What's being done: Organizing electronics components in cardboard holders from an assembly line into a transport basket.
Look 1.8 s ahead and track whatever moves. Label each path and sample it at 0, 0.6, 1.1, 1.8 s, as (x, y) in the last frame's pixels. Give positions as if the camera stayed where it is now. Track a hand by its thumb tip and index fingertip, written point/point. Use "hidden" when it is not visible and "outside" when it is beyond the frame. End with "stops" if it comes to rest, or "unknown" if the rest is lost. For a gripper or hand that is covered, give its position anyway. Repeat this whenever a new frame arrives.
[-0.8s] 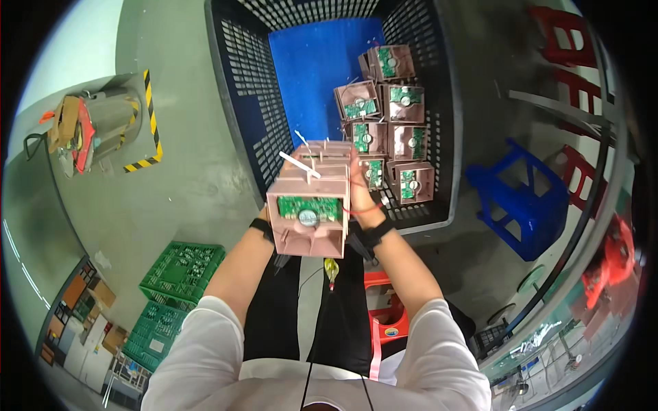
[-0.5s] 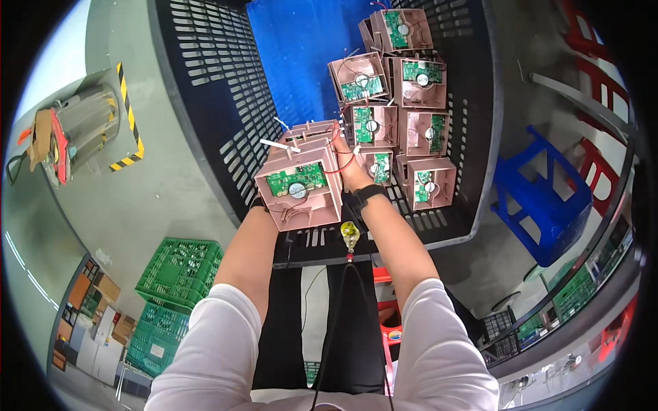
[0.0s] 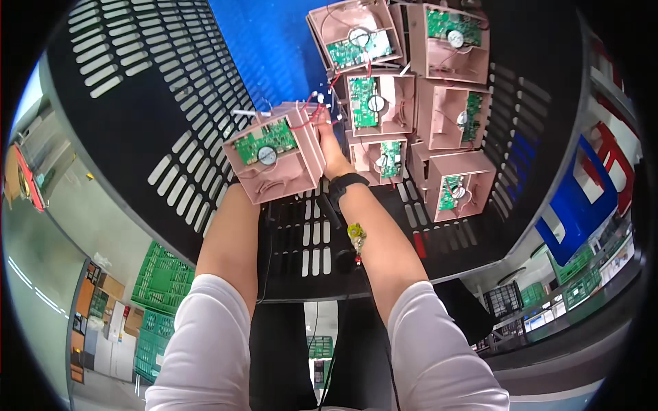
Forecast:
stack of pink housings with circuit boards: (276, 154) (304, 130) (312, 136) (315, 142)
left hand: (252, 141)/(262, 119) (277, 114)/(285, 102) (284, 113)/(293, 111) (322, 110)/(313, 104)
right hand: (325, 110)/(308, 109) (339, 119)/(328, 126) (339, 131)/(336, 138) (425, 261)/(431, 249)

